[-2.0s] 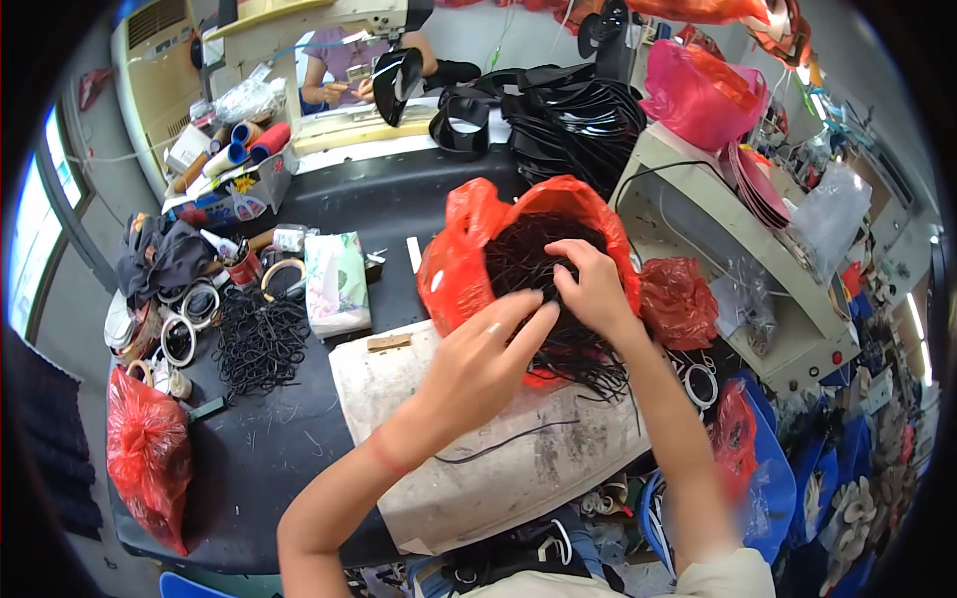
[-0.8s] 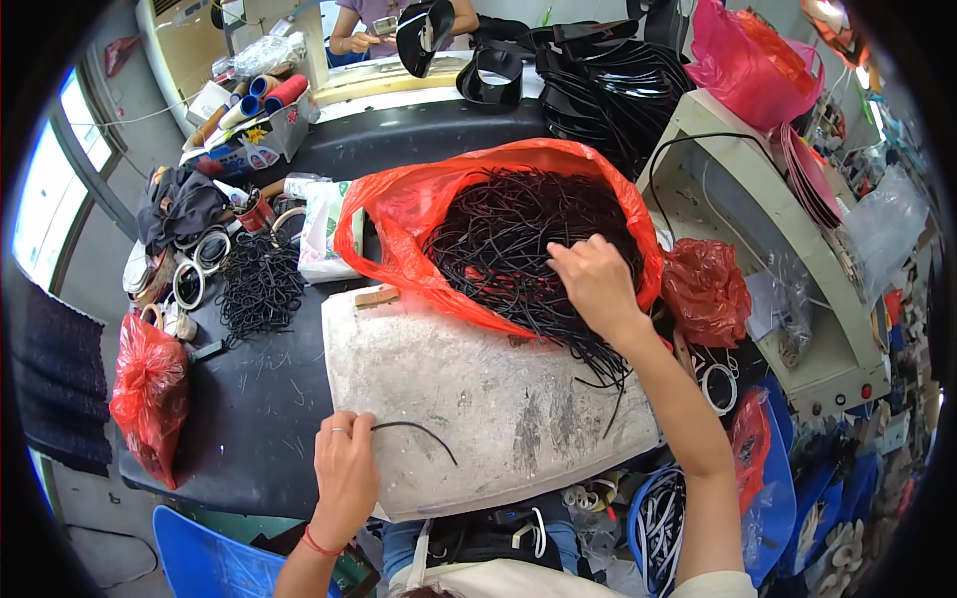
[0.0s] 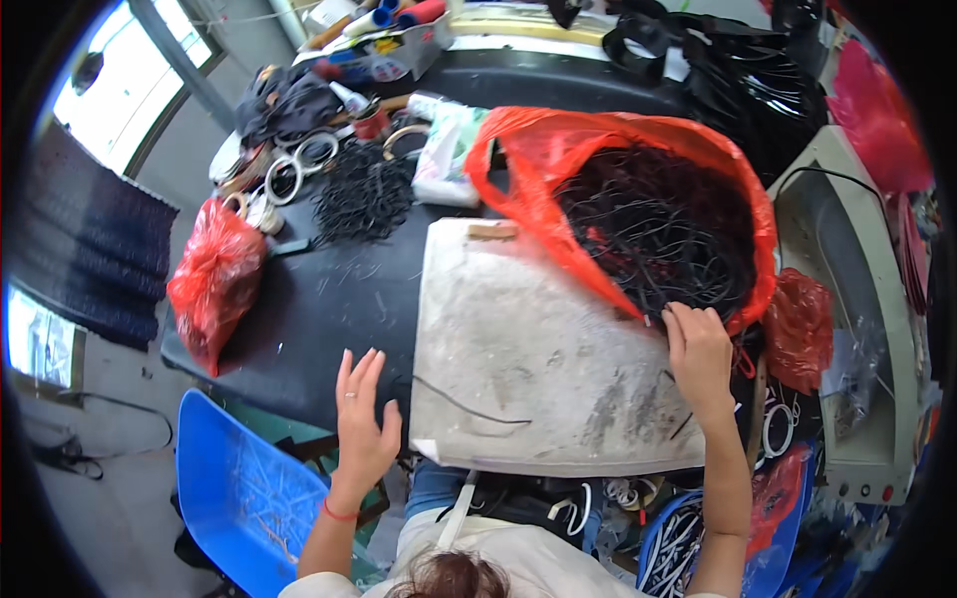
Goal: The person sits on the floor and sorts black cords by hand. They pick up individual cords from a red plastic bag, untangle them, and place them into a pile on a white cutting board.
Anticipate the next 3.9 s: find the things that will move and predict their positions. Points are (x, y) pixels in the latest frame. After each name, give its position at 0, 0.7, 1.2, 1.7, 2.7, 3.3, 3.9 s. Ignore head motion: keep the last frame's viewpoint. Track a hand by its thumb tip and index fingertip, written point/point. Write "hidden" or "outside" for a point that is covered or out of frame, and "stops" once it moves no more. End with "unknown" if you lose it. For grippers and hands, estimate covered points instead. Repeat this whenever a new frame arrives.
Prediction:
bunch of black cords: hidden hidden (576, 372) (578, 381) (559, 394) (596, 414) (564, 422)
left hand: (401, 398)/(396, 360) (516, 371)/(535, 336) (566, 317)/(596, 323) (577, 349)/(611, 365) (551, 368)/(575, 381) (614, 391)/(641, 398) (576, 396)/(593, 418)
right hand: (668, 315)/(671, 308) (648, 269)/(660, 271) (613, 418)/(618, 414) (675, 312)/(683, 307) (615, 443)/(621, 434) (699, 385)/(706, 385) (699, 420)/(705, 415)

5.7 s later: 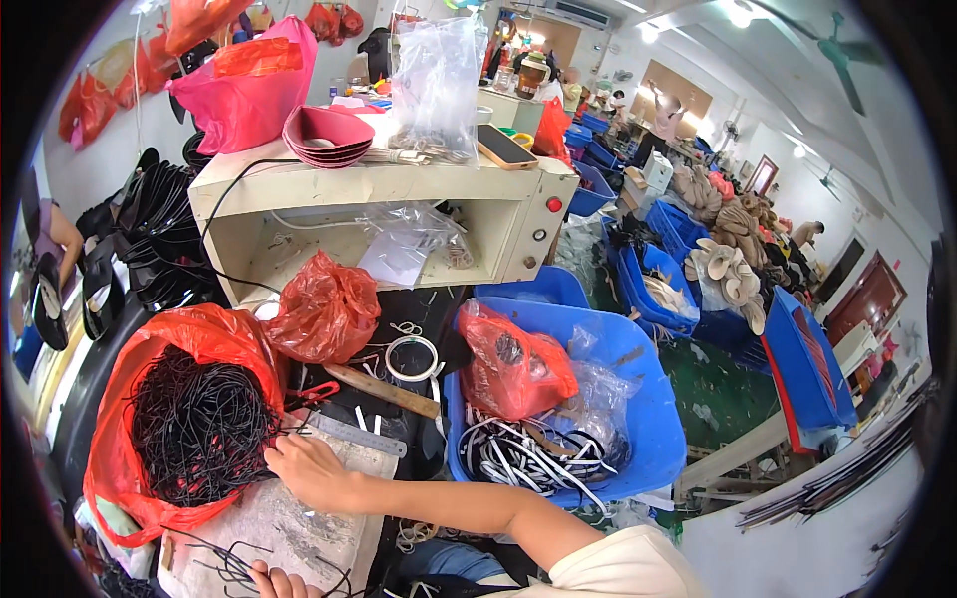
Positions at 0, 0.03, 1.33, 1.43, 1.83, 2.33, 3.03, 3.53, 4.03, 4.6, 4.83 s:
bunch of black cords: (269, 580) (271, 577) (268, 595) (279, 583) (265, 586) (310, 551) (321, 558) (305, 570) (315, 554) (287, 569) (283, 574)
left hand: (253, 572)/(263, 562) (255, 567)/(266, 558) (241, 576)/(241, 558) (245, 568)/(251, 554) (241, 568)/(250, 556) (279, 529)/(296, 503) (311, 538)/(330, 536) (293, 553)/(312, 553) (286, 534)/(299, 512) (265, 546)/(275, 541) (256, 549)/(267, 546)
right hand: (279, 473)/(277, 453) (283, 471)/(281, 443) (765, 148)/(751, 141) (736, 146)/(722, 133) (296, 471)/(303, 457) (317, 492)/(333, 489) (304, 493)/(293, 470) (290, 479)/(285, 472) (348, 533)/(333, 523) (529, 375)/(522, 360) (702, 239)/(673, 246)

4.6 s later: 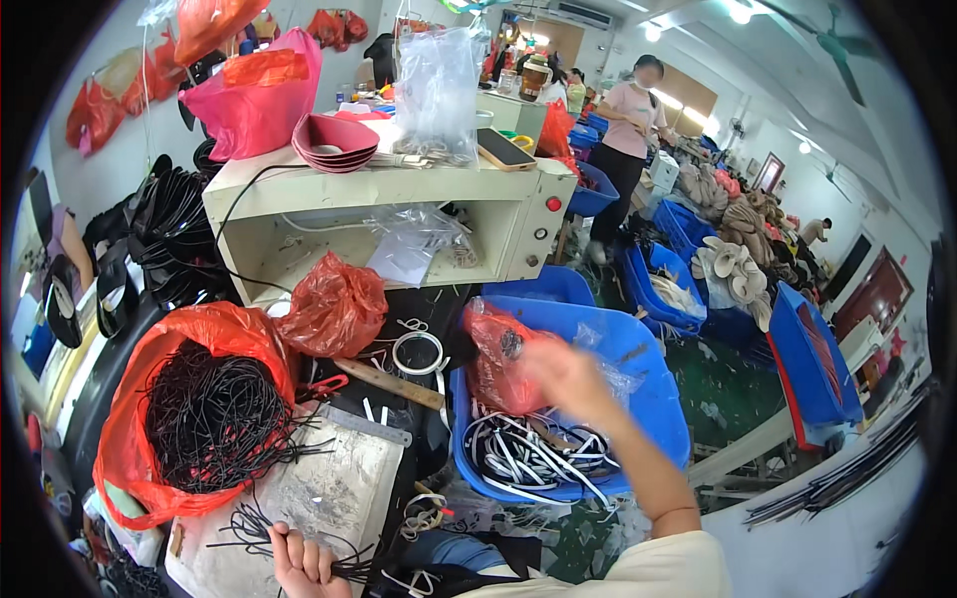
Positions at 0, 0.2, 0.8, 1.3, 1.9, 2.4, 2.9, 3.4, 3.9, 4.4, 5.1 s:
bunch of black cords: (296, 550) (292, 554) (287, 545) (293, 560) outside (280, 583) (278, 573) (301, 559) (312, 561) (306, 565) (303, 582)
bundle of beige straps: hidden (636, 110) (636, 110) (682, 230) (557, 371) (498, 433) (466, 452) (411, 482) (317, 523) stops
left hand: (277, 528)/(287, 522) (267, 529)/(278, 526) (255, 527)/(269, 523) (262, 537)/(277, 532) (265, 586)/(275, 577) (264, 567)/(277, 559) (264, 555)/(281, 545) (285, 541)/(301, 537) (290, 545)/(305, 532) (284, 551)/(295, 534) (276, 564)/(291, 541)
right hand: (539, 369)/(533, 355) (712, 237)/(685, 245) (680, 164)/(695, 196) (676, 234)/(677, 215) (590, 382)/(544, 368) (514, 423)/(505, 397) (294, 449)/(284, 439) (313, 431)/(299, 422) (316, 451)/(308, 443) (365, 569)/(360, 557) (316, 478)/(311, 469)

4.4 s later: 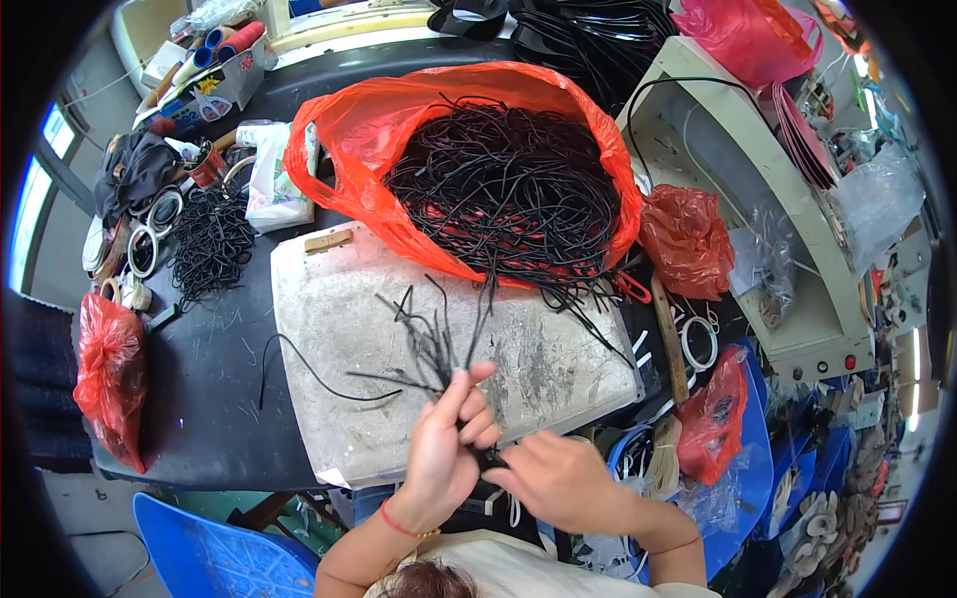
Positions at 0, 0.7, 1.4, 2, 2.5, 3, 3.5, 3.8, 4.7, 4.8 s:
bunch of black cords: (455, 404) (437, 419) (377, 418) (464, 398) (388, 410) (464, 409) (427, 417) (386, 414) (473, 403) (476, 402)
left hand: (450, 372)/(481, 370) (434, 379)/(471, 373) (367, 381)/(392, 386) (459, 357)/(492, 351) (379, 379)/(415, 402) (470, 380)/(508, 377) (421, 385)/(459, 397) (382, 386)/(412, 403) (476, 376)/(505, 379) (476, 379)/(506, 380)
right hand: (506, 463)/(516, 449) (571, 352)/(576, 341) (499, 285)/(508, 269) (496, 458)/(498, 433) (556, 283)/(555, 264) (549, 407)/(543, 390) (494, 524)/(490, 497) (561, 280)/(565, 267) (514, 419)/(518, 401) (506, 445)/(509, 427)

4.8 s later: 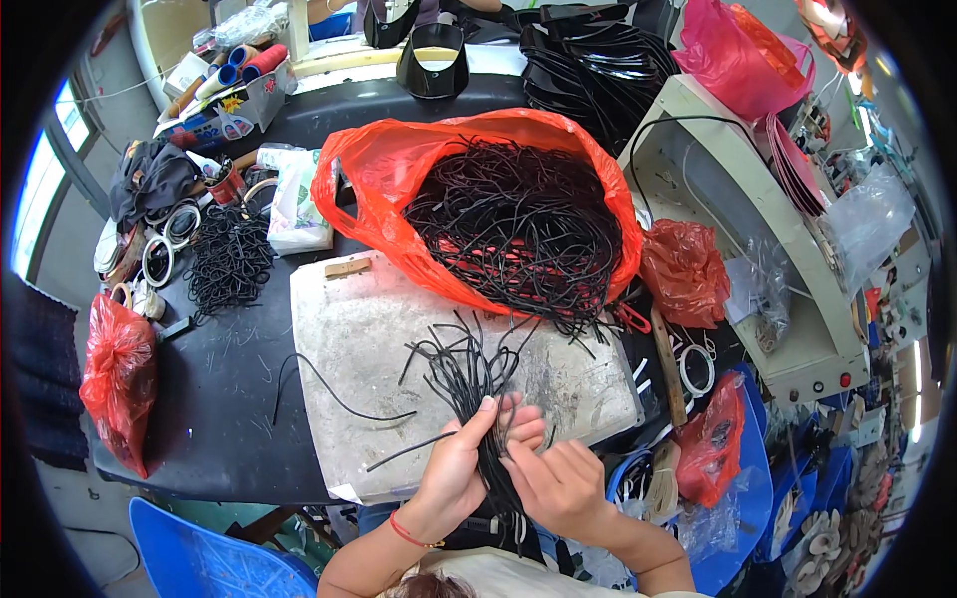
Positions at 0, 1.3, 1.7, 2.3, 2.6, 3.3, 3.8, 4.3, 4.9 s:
bunch of black cords: (481, 425) (426, 440) (473, 443) (386, 436) (409, 434) (397, 417) (409, 419) (417, 420) (408, 422)
left hand: (482, 403)/(510, 404) (434, 411)/(458, 428) (477, 416)/(515, 417) (375, 403)/(406, 429) (420, 411)/(447, 421) (382, 375)/(412, 383) (416, 383)/(448, 393) (425, 389)/(456, 398) (426, 388)/(459, 393)
right hand: (510, 465)/(513, 448) (592, 328)/(594, 331) (506, 462)/(519, 442) (562, 276)/(562, 264) (556, 267)/(559, 257) (533, 436)/(523, 421) (536, 306)/(542, 300) (540, 330)/(546, 319) (499, 458)/(502, 436)

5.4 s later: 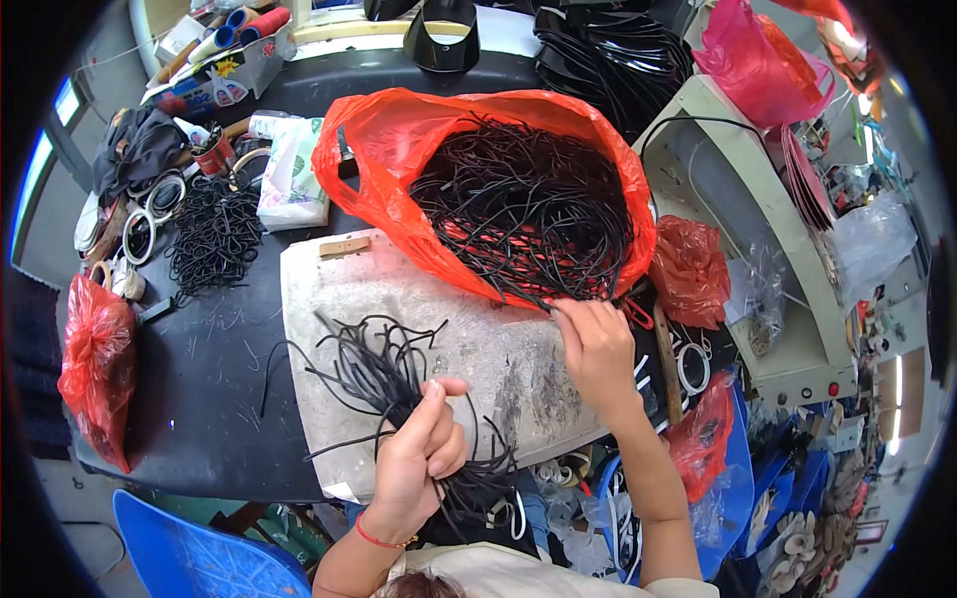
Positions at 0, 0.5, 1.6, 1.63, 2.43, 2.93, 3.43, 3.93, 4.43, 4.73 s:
bunch of black cords: (413, 419) (416, 413) (400, 422) (399, 422) (408, 419) (342, 416) (327, 330) (345, 335) (355, 331) (355, 331)
left hand: (427, 382)/(459, 386) (420, 366)/(456, 372) (426, 382)/(463, 388) (419, 384)/(456, 393) (396, 379)/(464, 374) (324, 367)/(365, 373) (296, 409)/(315, 403) (369, 361)/(365, 309) (536, 402)/(539, 359) (478, 321)/(520, 319)
right hand: (556, 321)/(559, 310) (523, 435)/(520, 426) (470, 503)/(471, 487) (475, 490)/(472, 472) (541, 333)/(545, 305) (425, 504)/(422, 437) (350, 356)/(339, 317) (567, 207)/(562, 184) (586, 239)/(585, 221) (530, 387)/(523, 358)

